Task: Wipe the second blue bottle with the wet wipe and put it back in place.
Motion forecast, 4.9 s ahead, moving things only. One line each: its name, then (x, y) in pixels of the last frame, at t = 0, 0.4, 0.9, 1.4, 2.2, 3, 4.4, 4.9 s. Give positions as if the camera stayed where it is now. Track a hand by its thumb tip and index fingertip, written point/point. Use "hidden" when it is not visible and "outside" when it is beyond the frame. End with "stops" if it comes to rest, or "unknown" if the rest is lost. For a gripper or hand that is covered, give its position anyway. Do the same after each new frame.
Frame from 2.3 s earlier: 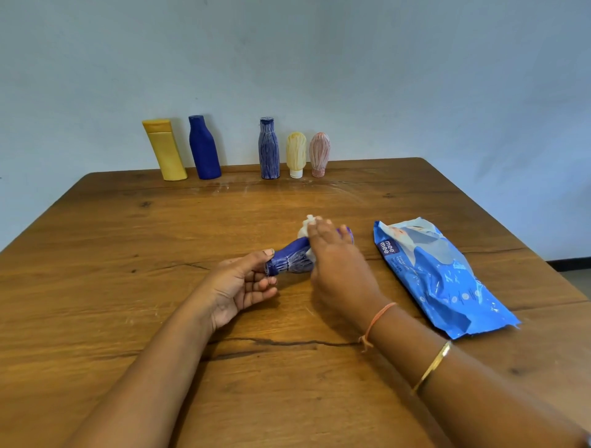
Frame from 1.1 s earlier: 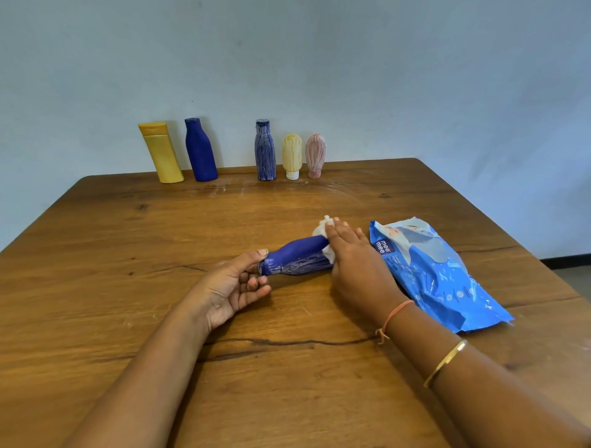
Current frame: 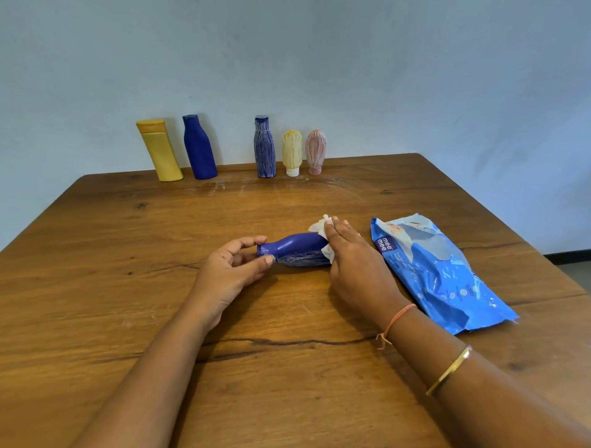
white wet wipe: (322, 231) (316, 233) (287, 236) (305, 225) (295, 238) (272, 245) (338, 243) (302, 246)
left hand: (271, 259)/(268, 237) (274, 264)/(271, 229) (281, 269)/(277, 239) (283, 269)/(273, 240) (285, 267)/(273, 240) (283, 271)/(266, 258) (284, 279)/(270, 266) (276, 263)/(266, 261)
right hand: (332, 250)/(324, 211) (323, 251)/(316, 215) (292, 256)/(282, 213) (312, 251)/(300, 208) (304, 260)/(292, 215) (292, 280)/(267, 237) (343, 262)/(336, 220) (313, 269)/(298, 224)

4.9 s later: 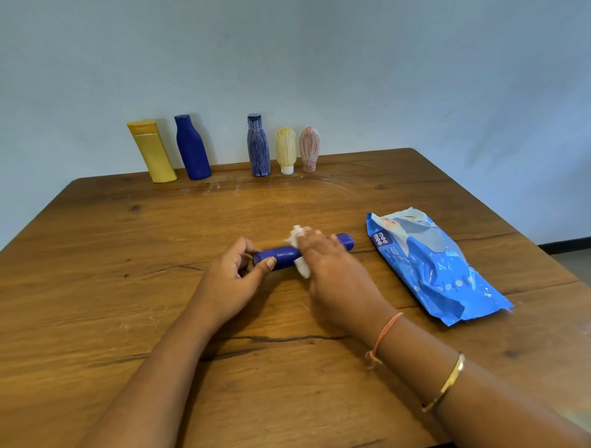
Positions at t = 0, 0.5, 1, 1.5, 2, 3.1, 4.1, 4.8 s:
blue plastic bottle: (300, 252) (298, 250) (299, 247) (300, 250) (294, 253) (279, 245) (283, 256) (287, 257)
white wet wipe: (298, 243) (286, 242) (291, 236) (328, 231) (308, 237) (302, 191) (262, 212) (269, 205)
left hand: (273, 260)/(262, 259) (265, 252)/(258, 257) (272, 244)/(257, 262) (262, 237)/(260, 269) (257, 237)/(258, 276) (280, 211)/(240, 170) (294, 221)/(285, 202) (297, 222)/(292, 203)
right hand: (309, 265)/(293, 221) (296, 264)/(279, 223) (296, 253)/(287, 212) (332, 247)/(327, 208) (315, 257)/(307, 214) (316, 191)/(298, 169) (280, 235)/(273, 206) (283, 209)/(265, 181)

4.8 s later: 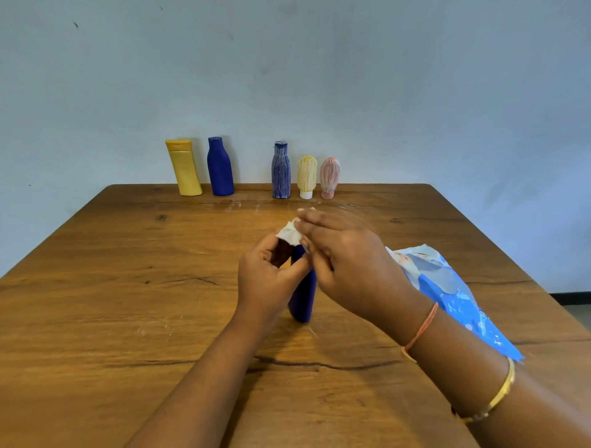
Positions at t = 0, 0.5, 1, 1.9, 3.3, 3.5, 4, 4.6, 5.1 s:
blue plastic bottle: (302, 285) (305, 287) (308, 281) (303, 288) (312, 281) (307, 288) (297, 270) (301, 254) (315, 256)
white wet wipe: (291, 234) (293, 240) (309, 227) (288, 244) (310, 231) (299, 253) (363, 247) (354, 254) (348, 243)
left hand: (314, 251)/(312, 234) (315, 251)/(311, 232) (323, 254)/(315, 232) (311, 261)/(298, 242) (332, 264)/(300, 243) (316, 257)/(295, 238) (291, 244)/(278, 232) (273, 249)/(260, 245) (346, 270)/(328, 248)
right hand: (304, 240)/(289, 211) (307, 242)/(292, 215) (318, 230)/(306, 209) (304, 257)/(286, 233) (321, 231)/(308, 214) (311, 262)/(294, 236) (373, 237)/(363, 241) (347, 247)/(345, 236) (343, 249)/(337, 215)

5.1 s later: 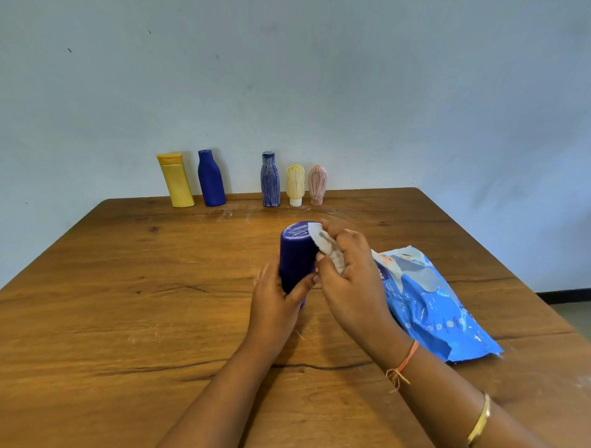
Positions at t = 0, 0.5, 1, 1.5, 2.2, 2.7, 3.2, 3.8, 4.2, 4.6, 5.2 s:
blue plastic bottle: (296, 260) (298, 262) (292, 269) (291, 271) (299, 261) (300, 263) (292, 269) (290, 274) (307, 265) (314, 268) (268, 264)
white wet wipe: (326, 246) (346, 226) (303, 236) (303, 229) (312, 226) (315, 230) (300, 242) (294, 239) (329, 243) (340, 280) (305, 298)
left hand: (326, 272)/(309, 251) (322, 281)/(305, 252) (313, 278)/(311, 257) (305, 284)/(309, 256) (319, 280)/(314, 257) (317, 279)/(312, 257) (310, 279)/(312, 252) (305, 281)/(305, 247) (326, 284)/(312, 262) (311, 288)/(305, 251) (265, 267)/(257, 247)
right hand: (322, 252)/(315, 219) (343, 218)/(335, 205) (302, 263)/(294, 233) (294, 269)/(293, 239) (311, 248)/(307, 221) (314, 259)/(310, 232) (302, 271)/(296, 244) (294, 278)/(291, 247) (331, 235)/(312, 242) (337, 245)/(324, 254) (277, 283)/(271, 258)

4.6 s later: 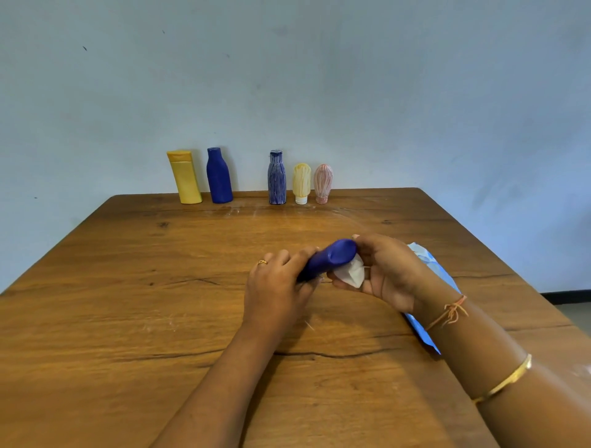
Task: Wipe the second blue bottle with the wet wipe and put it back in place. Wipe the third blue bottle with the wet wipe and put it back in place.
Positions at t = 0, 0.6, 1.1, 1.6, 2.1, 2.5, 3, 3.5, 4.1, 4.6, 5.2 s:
blue plastic bottle: (325, 260) (283, 255) (271, 240) (267, 215) (278, 205) (270, 205) (247, 180) (247, 173) stops
white wet wipe: (350, 272) (316, 289) (302, 265) (320, 232) (282, 215) (304, 237) (326, 211) (320, 203) (319, 202) (322, 201) (337, 203)
left hand: (321, 280)/(315, 245) (277, 259)/(269, 240) (274, 253)/(260, 225) (270, 218)/(261, 207) (277, 211)/(278, 204) (264, 213)/(262, 199) (244, 187)/(241, 177) (242, 178)/(240, 167) (241, 188)/(239, 174) (232, 191)/(227, 184) (274, 154)/(281, 144)
right hand: (347, 238)/(334, 247) (289, 274)/(283, 250) (282, 251)/(276, 246) (323, 229)/(320, 211) (298, 246)/(283, 214) (315, 234)/(301, 217) (333, 204)/(321, 191) (327, 197)/(315, 184) (325, 198)/(313, 184) (326, 195)/(316, 182) (342, 197)/(331, 185)

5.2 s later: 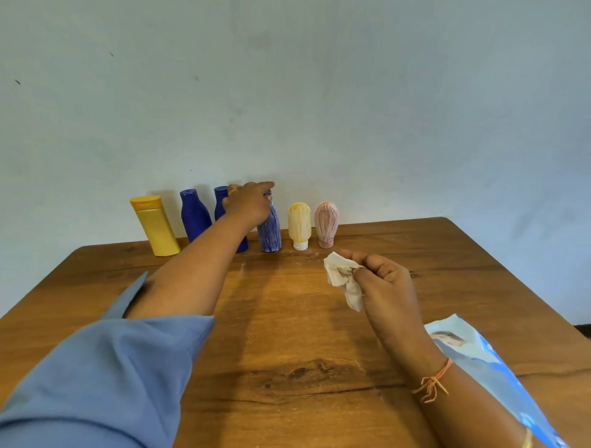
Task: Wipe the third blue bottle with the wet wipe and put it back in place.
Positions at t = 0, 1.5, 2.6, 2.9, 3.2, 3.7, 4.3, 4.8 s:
blue bottle with white streaks: (269, 224) (284, 398) (308, 399) (301, 422) (282, 418) (291, 409) (306, 416) (312, 417)
white wet wipe: (344, 276) (309, 409) (331, 385) (335, 379) (275, 388) (309, 409) (334, 392) (351, 381)
left hand: (263, 194)/(271, 179) (240, 379)/(234, 379) (249, 392)/(243, 382) (253, 415)/(243, 385) (270, 423)/(255, 389) (278, 422)/(254, 387) (274, 432)/(255, 388) (285, 430)/(261, 387)
right hand: (352, 267)/(335, 249) (324, 390)/(310, 364) (276, 413)/(257, 350) (351, 390)/(329, 347) (293, 408)/(270, 348) (318, 413)/(289, 351) (350, 393)/(332, 342) (360, 389)/(335, 340)

